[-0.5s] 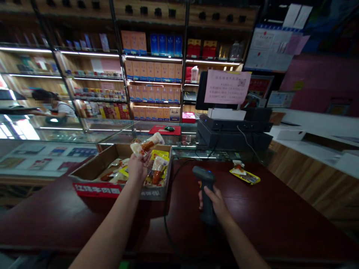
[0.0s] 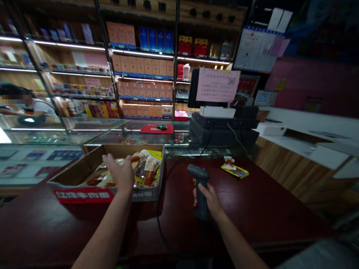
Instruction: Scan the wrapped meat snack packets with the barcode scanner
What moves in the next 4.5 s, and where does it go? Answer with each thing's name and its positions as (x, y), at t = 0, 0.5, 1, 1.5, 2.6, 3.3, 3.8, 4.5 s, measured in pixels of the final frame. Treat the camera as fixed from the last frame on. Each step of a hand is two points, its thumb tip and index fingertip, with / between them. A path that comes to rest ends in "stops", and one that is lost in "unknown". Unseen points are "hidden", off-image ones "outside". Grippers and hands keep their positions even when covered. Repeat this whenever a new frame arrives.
dark handheld barcode scanner: (200, 188) (223, 187) (250, 190) (250, 190) (227, 202) (226, 201) (196, 188) (184, 186)
clear-wrapped orange meat snack: (129, 162) (134, 167) stops
clear-wrapped orange meat snack: (229, 163) (229, 163) (232, 160) (216, 164) (194, 170) (196, 170) (143, 162) (141, 160)
yellow meat snack packet: (236, 170) (236, 170) (236, 170) (220, 173) (194, 189) stops
left hand: (131, 156)/(113, 150) (202, 165)/(199, 157) (238, 175)/(238, 161) (224, 181)/(225, 173) (189, 177)/(189, 173) (189, 178)/(190, 173) (146, 167)/(140, 163) (146, 163)/(143, 155)
right hand: (198, 183)/(195, 181) (221, 182)/(217, 180) (251, 185)/(246, 184) (250, 186)/(245, 185) (225, 196)/(220, 193) (224, 197)/(219, 194) (193, 183)/(190, 185) (182, 181)/(179, 179)

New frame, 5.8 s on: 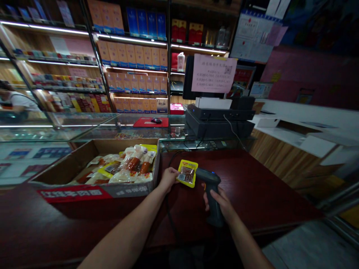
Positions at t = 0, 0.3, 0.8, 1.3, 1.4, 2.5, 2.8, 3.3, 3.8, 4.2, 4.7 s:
dark handheld barcode scanner: (211, 194) (211, 195) (211, 196) (195, 182) (188, 180) (181, 176) (183, 177) (182, 179) (182, 177) (179, 178) (169, 184)
yellow meat snack packet: (187, 173) (183, 162) (183, 161) (153, 147) (138, 149) (144, 156) (145, 156) (144, 156) (140, 157) (136, 159) (129, 152)
left hand: (182, 169)/(177, 173) (178, 165)/(175, 169) (178, 165)/(176, 169) (147, 152)/(144, 155) (133, 152)/(131, 155) (149, 165)/(147, 153) (149, 166)/(147, 153) (149, 166)/(148, 153) (138, 152)/(135, 148) (133, 164)/(124, 169) (126, 157)/(124, 162)
right hand: (209, 189)/(203, 185) (209, 190)/(203, 188) (209, 189)/(203, 188) (193, 178)/(186, 175) (186, 176)/(179, 173) (179, 172)/(174, 171) (182, 173)/(178, 172) (180, 174)/(176, 173) (180, 174)/(176, 174) (177, 176)/(173, 174) (162, 181)/(161, 180)

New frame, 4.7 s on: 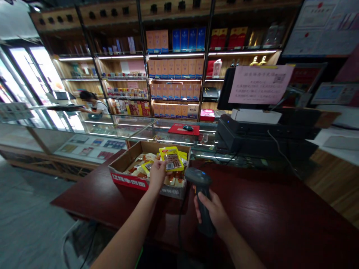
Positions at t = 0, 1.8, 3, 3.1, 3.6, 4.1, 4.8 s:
dark handheld barcode scanner: (203, 197) (255, 204) (208, 189) (207, 188) (206, 189) (244, 194) (240, 193)
clear-wrapped orange meat snack: (172, 167) (172, 167) (172, 165) (173, 165) (175, 164) (209, 166) (215, 173)
yellow meat snack packet: (171, 159) (220, 173) stops
left hand: (166, 161)/(164, 165) (214, 167)/(212, 160) (174, 170)/(171, 168) (175, 171)/(171, 169) (175, 170)/(171, 167) (211, 169)/(206, 168) (211, 167)/(211, 163)
right hand: (197, 192)/(195, 191) (249, 197)/(246, 196) (203, 186)/(202, 184) (202, 184)/(200, 183) (201, 184)/(199, 183) (240, 188)/(237, 187) (236, 188)/(232, 186)

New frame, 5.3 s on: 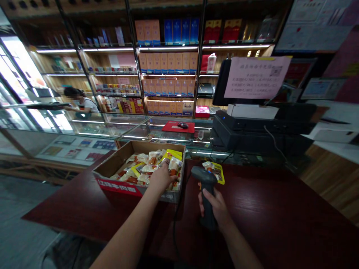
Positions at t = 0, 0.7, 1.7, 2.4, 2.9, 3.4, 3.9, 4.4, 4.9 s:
dark handheld barcode scanner: (207, 194) (200, 186) (234, 192) (252, 193) (225, 194) (206, 194) (187, 198) (192, 198) (238, 202)
clear-wrapped red-brown meat snack: (173, 172) (170, 161) (197, 160) (207, 166) (199, 169) stops
yellow meat snack packet: (167, 160) (167, 160) (167, 160) (167, 160) (171, 162) (170, 163) (168, 160) (169, 159) (194, 150)
left hand: (175, 176)/(167, 168) (172, 169)/(168, 167) (199, 166)/(191, 158) (210, 167)/(207, 165) (170, 164)/(164, 157) (167, 160)/(163, 162) (168, 156)/(163, 159) (168, 155)/(163, 158) (188, 150)/(187, 152)
right hand: (203, 188)/(200, 185) (194, 181)/(193, 179) (229, 186)/(227, 187) (248, 187)/(243, 184) (220, 187)/(217, 185) (200, 188)/(199, 186) (179, 193)/(181, 193) (184, 193)/(185, 191) (231, 194)/(228, 192)

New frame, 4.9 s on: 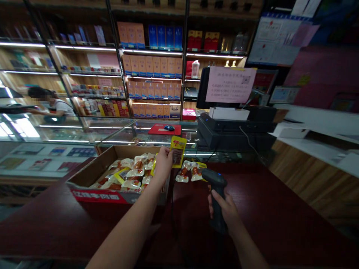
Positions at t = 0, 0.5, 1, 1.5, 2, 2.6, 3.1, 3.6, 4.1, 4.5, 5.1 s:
dark handheld barcode scanner: (217, 197) (242, 201) (222, 199) (192, 197) (180, 196) (178, 196) (205, 196) (238, 201) (229, 202) (206, 199) (189, 196)
yellow meat snack packet: (177, 152) (203, 173) (215, 183) stops
yellow meat snack packet: (166, 161) (166, 161) (166, 161) (159, 166) (153, 157) (154, 158) (167, 155) (204, 171) stops
left hand: (172, 152)/(171, 154) (197, 168)/(196, 162) (177, 160)/(177, 156) (157, 169)/(154, 169) (155, 161)/(148, 163) (155, 161)/(148, 163) (166, 158)/(159, 160) (200, 170)/(199, 168) (188, 166)/(189, 164) (144, 161)/(138, 160) (140, 164)/(137, 159)
right hand: (211, 189)/(210, 188) (236, 194)/(232, 192) (216, 193)/(215, 194) (186, 192)/(186, 190) (172, 191)/(173, 190) (171, 191)/(172, 190) (198, 190)/(198, 188) (231, 195)/(230, 200) (223, 194)/(221, 199) (201, 193)/(199, 191) (182, 192)/(182, 190)

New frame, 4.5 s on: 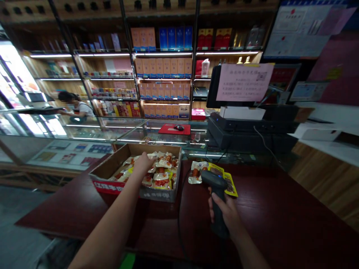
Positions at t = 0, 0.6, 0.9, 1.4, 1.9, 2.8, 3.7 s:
dark handheld barcode scanner: (217, 199) (199, 195) (196, 194) (190, 186) (201, 192) (286, 213) (214, 198)
clear-wrapped orange meat snack: (155, 157) (151, 156) (163, 155) (165, 159) (165, 155) (231, 176) (232, 180)
left hand: (155, 158)/(149, 157) (151, 161)/(149, 156) (159, 163)/(162, 155) (160, 166)/(165, 158) (163, 163)/(164, 155) (229, 175)/(223, 169) (168, 161)/(163, 160)
right hand: (211, 192)/(209, 190) (192, 189)/(192, 189) (189, 189)/(190, 188) (183, 181)/(185, 182) (195, 187)/(196, 187) (277, 203)/(270, 201) (207, 191)/(206, 191)

